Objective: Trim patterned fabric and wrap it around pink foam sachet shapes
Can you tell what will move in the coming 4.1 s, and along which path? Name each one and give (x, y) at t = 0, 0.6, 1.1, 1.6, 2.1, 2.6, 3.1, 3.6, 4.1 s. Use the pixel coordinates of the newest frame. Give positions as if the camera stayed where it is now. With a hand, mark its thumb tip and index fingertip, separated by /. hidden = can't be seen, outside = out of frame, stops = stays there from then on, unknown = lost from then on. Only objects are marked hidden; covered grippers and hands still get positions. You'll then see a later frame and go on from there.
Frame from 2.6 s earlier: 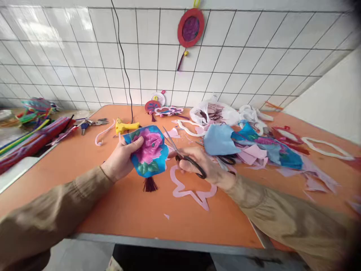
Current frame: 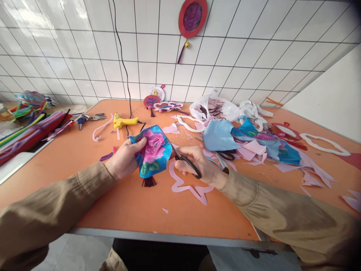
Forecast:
blue fabric piece with pink flower print: (152, 150) (151, 149) (152, 151) (152, 151) (151, 151) (151, 149) (148, 147) (146, 146) (143, 147)
left hand: (152, 137)/(151, 139) (155, 141)/(154, 136) (156, 143)/(155, 138) (157, 144)/(155, 139) (157, 143)/(155, 139) (156, 143)/(153, 139) (153, 141)/(152, 135) (151, 136)/(149, 133) (148, 137)/(147, 136)

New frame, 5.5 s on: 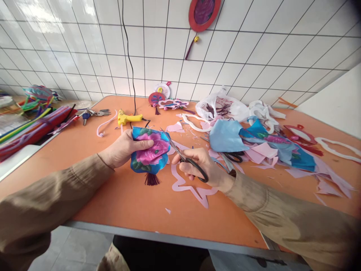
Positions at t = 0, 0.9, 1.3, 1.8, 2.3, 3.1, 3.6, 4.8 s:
blue fabric piece with pink flower print: (150, 150) (146, 147) (144, 147) (147, 150) (149, 152) (147, 153) (144, 154) (144, 157)
left hand: (158, 143)/(155, 143) (153, 140)/(152, 138) (151, 135)/(149, 136) (154, 140)/(152, 143) (157, 144)/(155, 145) (154, 144)/(153, 146) (153, 143)/(153, 145) (156, 144)/(156, 147)

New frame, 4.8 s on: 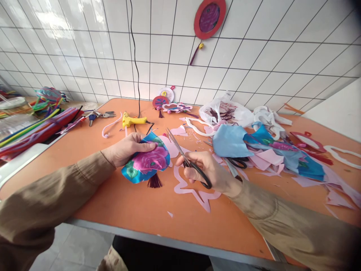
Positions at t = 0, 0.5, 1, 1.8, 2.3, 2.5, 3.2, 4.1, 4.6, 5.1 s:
blue fabric piece with pink flower print: (148, 159) (155, 184) (165, 147) (152, 136) (154, 136) (155, 136) (155, 139) (153, 137) (152, 138) (149, 136)
black-handled scissors: (186, 159) (178, 151) (197, 133) (185, 148) (183, 156) stops
left hand: (160, 147)/(160, 149) (173, 175)/(170, 177) (160, 141)/(159, 142) (147, 126)/(146, 125) (149, 128)/(148, 127) (150, 128)/(149, 126) (151, 130)/(151, 128) (148, 129)/(147, 129) (146, 129)/(145, 127) (146, 128)/(144, 129)
right hand: (180, 172)/(177, 168) (164, 168)/(163, 152) (183, 144)/(182, 135) (185, 152)/(172, 154) (181, 166)/(172, 165) (180, 163)/(170, 162) (178, 160)/(174, 160) (175, 164)/(179, 162) (175, 164)/(179, 165) (174, 164)/(180, 166)

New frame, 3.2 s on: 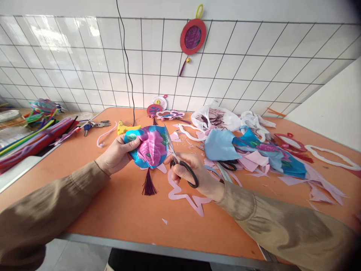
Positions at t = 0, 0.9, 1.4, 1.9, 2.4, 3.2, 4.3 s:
blue fabric piece with pink flower print: (148, 147) (146, 146) (146, 146) (142, 145) (139, 145) (139, 147) (142, 150)
left hand: (144, 139)/(145, 137) (141, 138)/(141, 138) (140, 138)/(139, 136) (139, 137)/(138, 138) (137, 137)/(136, 135) (139, 139)/(139, 139) (142, 140)/(141, 142)
right hand: (169, 166)/(167, 166) (167, 171)/(171, 169) (166, 170)/(172, 171) (165, 171)/(172, 172) (163, 174)/(171, 174) (169, 178)/(168, 175) (170, 175)/(167, 175)

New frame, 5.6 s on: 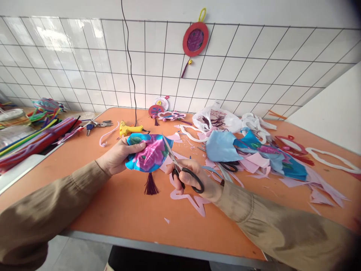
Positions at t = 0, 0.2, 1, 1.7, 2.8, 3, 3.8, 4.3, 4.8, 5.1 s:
blue fabric piece with pink flower print: (148, 152) (147, 152) (146, 153) (143, 151) (141, 155) (141, 159) (141, 160) (140, 158) (133, 141) (133, 142)
black-handled scissors: (177, 165) (177, 165) (177, 165) (176, 166) (174, 168) (174, 170) (173, 169) (173, 169) (186, 154) (199, 145)
left hand: (149, 145)/(148, 144) (148, 144)/(147, 144) (148, 145)/(146, 145) (144, 142)/(143, 140) (142, 141)/(142, 144) (144, 143)/(144, 148) (145, 145)/(144, 150) (143, 142)/(142, 148) (134, 129)/(133, 132) (136, 131)/(131, 132)
right hand: (179, 176)/(168, 175) (180, 175)/(168, 174) (169, 177)/(170, 176) (168, 176)/(171, 177) (171, 186)/(169, 179) (171, 190)/(168, 181) (168, 182)/(168, 181) (165, 184)/(170, 182) (174, 159)/(176, 159) (190, 157)/(195, 148)

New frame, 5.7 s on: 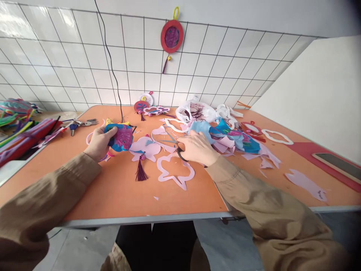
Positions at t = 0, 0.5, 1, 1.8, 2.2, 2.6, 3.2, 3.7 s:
blue fabric piece with pink flower print: (120, 138) (119, 137) (119, 138) (119, 139) (120, 140) (123, 143) (131, 149) (133, 147)
black-handled scissors: (176, 143) (179, 144) (186, 139) (185, 140) (184, 139) (184, 142) stops
left hand: (121, 127)/(117, 129) (118, 129)/(116, 131) (116, 128)/(115, 132) (117, 128)/(116, 134) (119, 130)/(119, 135) (122, 134)/(124, 138) (130, 141)/(134, 141) (131, 138)/(135, 139)
right hand: (173, 154)/(181, 149) (178, 152)/(178, 144) (185, 146)/(184, 139) (185, 144)/(186, 142) (183, 144)/(188, 143) (185, 146)/(188, 143) (186, 146)/(186, 146) (185, 143)/(184, 147)

